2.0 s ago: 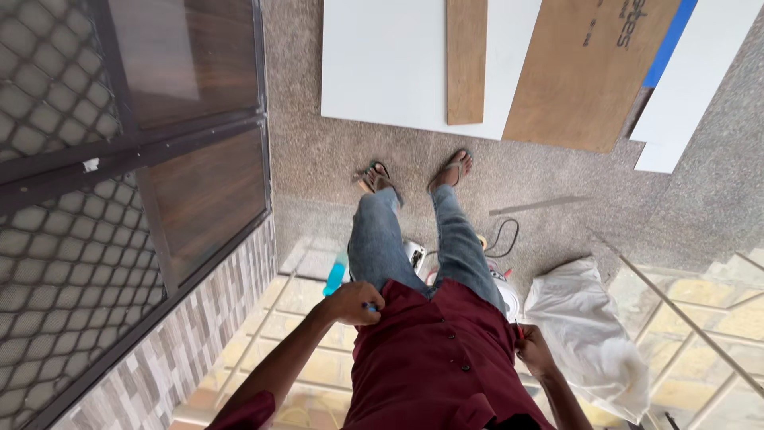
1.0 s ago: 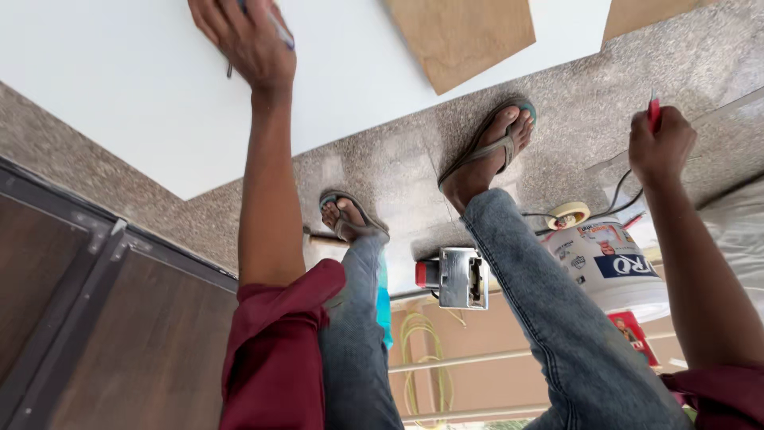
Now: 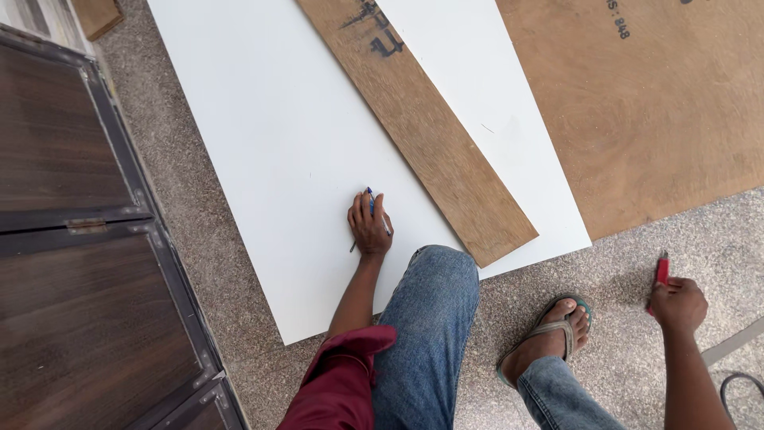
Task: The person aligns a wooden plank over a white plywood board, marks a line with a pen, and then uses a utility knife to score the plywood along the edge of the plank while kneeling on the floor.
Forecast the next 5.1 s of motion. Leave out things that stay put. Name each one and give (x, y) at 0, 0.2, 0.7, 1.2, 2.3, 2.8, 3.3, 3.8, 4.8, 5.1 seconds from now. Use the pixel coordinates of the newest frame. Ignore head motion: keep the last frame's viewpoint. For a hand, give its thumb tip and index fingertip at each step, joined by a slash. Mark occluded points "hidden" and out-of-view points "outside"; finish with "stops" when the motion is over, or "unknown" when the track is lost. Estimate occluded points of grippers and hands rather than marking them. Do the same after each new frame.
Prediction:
long wooden plank: (406, 113) (406, 113) (406, 113) (416, 119) (411, 93) (412, 116) (421, 124) (409, 116) (407, 96) (426, 100)
red utility knife: (659, 281) (667, 274) (681, 292) stops
blue tape measure: (372, 205) (371, 204) (373, 205) (275, 286) (267, 322) stops
blue-capped ballpoint pen: (380, 211) (377, 209) (381, 208) (272, 286) (406, 162) (405, 166) (406, 164) (388, 153) (390, 141) (377, 145)
left hand: (384, 196)/(381, 178) (382, 197)/(379, 178) (384, 200)/(381, 182) (275, 267)/(261, 265) (427, 139)/(401, 145) (412, 146)/(412, 160) (405, 152)/(409, 167) (388, 138)/(390, 155) (393, 124)/(395, 145) (403, 127)/(382, 125)
right hand: (651, 268)/(664, 270) (650, 271)/(677, 284) (551, 221)/(592, 201) (477, 257)/(521, 198) (481, 265)/(526, 200) (513, 268)/(544, 242) (503, 263)/(511, 264) (473, 256)/(480, 259) (464, 243)/(471, 251) (531, 231)/(551, 222)

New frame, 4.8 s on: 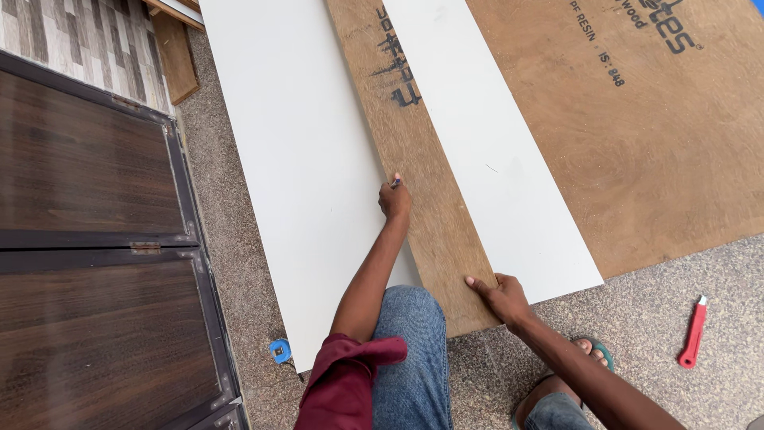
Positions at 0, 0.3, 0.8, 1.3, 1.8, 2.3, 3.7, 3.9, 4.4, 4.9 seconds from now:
long wooden plank: (408, 143) (425, 147) (449, 217) (464, 224) (463, 221) (456, 213) (450, 214) (453, 217) (447, 208) (434, 152)
blue-capped ballpoint pen: (395, 183) (382, 186) (422, 266) (425, 270) (429, 274) stops
left hand: (397, 167)/(401, 186) (404, 170)/(387, 169) (463, 279)/(445, 240) unknown
right hand: (459, 276)/(470, 287) (529, 268)/(550, 259) (508, 324)/(527, 295) (508, 301)/(523, 290) (504, 300)/(524, 298) (506, 302)/(524, 304) (506, 302)/(524, 307) (506, 305)/(522, 308) (505, 307)/(522, 312) (508, 300)/(524, 305)

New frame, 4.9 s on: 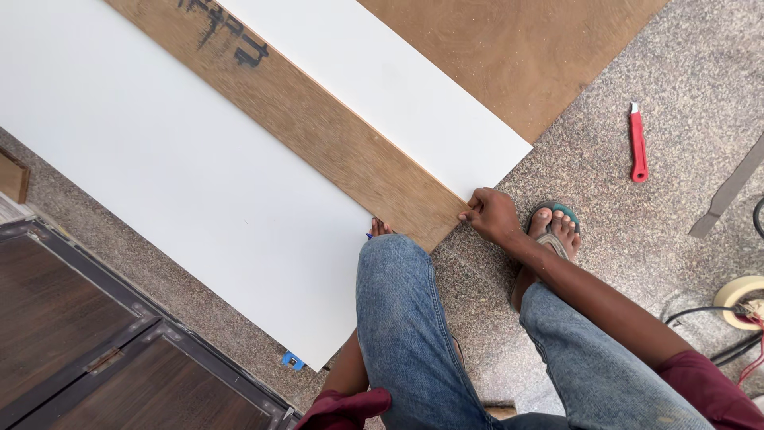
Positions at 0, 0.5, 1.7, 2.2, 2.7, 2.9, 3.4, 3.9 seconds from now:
blue-capped ballpoint pen: (370, 235) (336, 196) (346, 131) stops
left hand: (420, 242)/(392, 219) (367, 188)/(333, 161) (351, 156)/(339, 130) (351, 154)/(337, 131) (356, 161)/(338, 134) (361, 174)/(339, 133) (371, 183)/(341, 133) (370, 181)/(340, 132)

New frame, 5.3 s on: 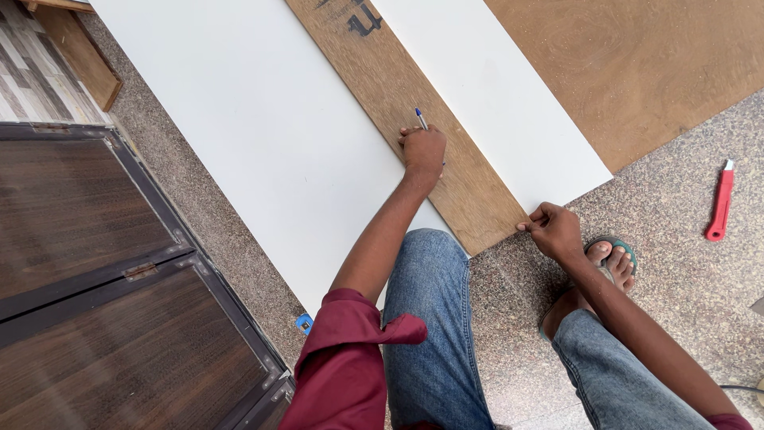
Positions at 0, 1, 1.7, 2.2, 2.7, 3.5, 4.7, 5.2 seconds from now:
blue-capped ballpoint pen: (423, 122) (424, 121) (423, 121) (422, 123) (422, 123) (422, 122) (399, 200) (410, 210)
left hand: (429, 168)/(423, 120) (428, 167)/(427, 118) (427, 159)/(426, 119) (426, 157)/(425, 118) (425, 153)/(425, 118) (425, 160)/(424, 120) (436, 203)/(402, 167) (445, 210)/(416, 182)
right hand: (513, 223)/(527, 223) (513, 223)/(528, 223) (513, 221)/(528, 221) (513, 221)/(527, 222) (512, 222)/(528, 222) (513, 223)/(528, 223) (509, 223)/(527, 215) (496, 215)/(528, 232)

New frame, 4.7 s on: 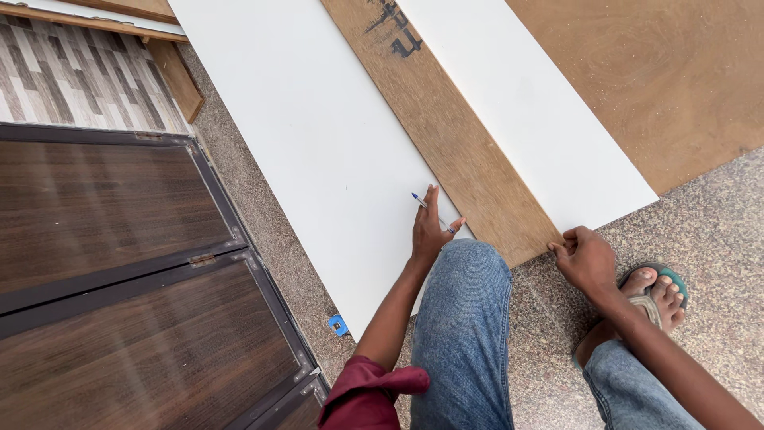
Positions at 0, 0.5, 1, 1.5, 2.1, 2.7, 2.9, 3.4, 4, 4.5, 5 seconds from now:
long wooden plank: (436, 125) (436, 127) (431, 125) (424, 126) (422, 127) (420, 126) (422, 132) (424, 128) (426, 131) (426, 133) (455, 165)
left hand: (470, 218)/(437, 181) (478, 226)/(450, 196) (471, 209)/(434, 194) (472, 205)/(445, 197) (467, 204)/(444, 201) (465, 207)/(443, 205) (468, 213)/(445, 212) (469, 210)/(446, 209) (472, 213)/(449, 212) (473, 209)/(449, 208) (479, 207)/(453, 205)
right hand: (545, 243)/(567, 236) (532, 234)/(567, 254) (534, 229)/(558, 258) (522, 228)/(536, 250) (516, 230)/(531, 247) (517, 235)/(531, 251) (519, 241)/(533, 256) (519, 235)/(532, 251) (522, 237)/(533, 253) (519, 235)/(531, 253) (536, 254)/(545, 271)

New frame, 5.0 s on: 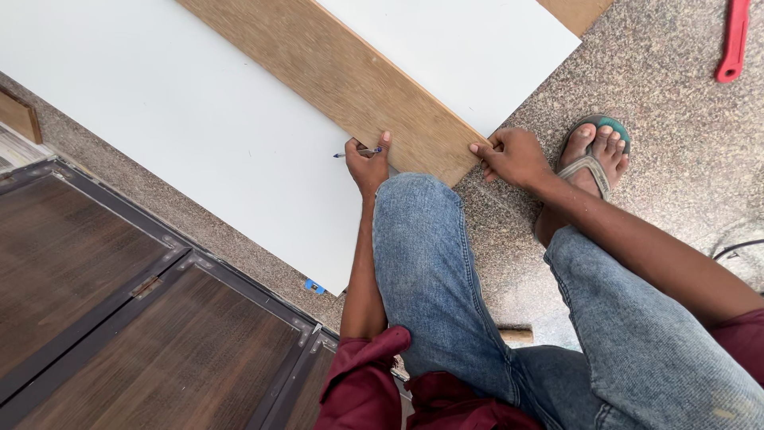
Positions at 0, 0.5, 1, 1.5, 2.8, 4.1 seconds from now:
long wooden plank: (346, 78) (359, 85) (363, 85) (355, 83) (349, 80) (314, 46)
left hand: (391, 118)/(365, 125) (398, 119)/(373, 134) (409, 124)/(388, 138) (406, 125)/(389, 139) (403, 130)/(387, 144) (403, 132)/(381, 148)
right hand: (469, 145)/(484, 158) (476, 136)/(485, 150) (480, 131)/(486, 144) (477, 137)/(485, 150) (476, 132)/(485, 149) (479, 127)/(484, 147)

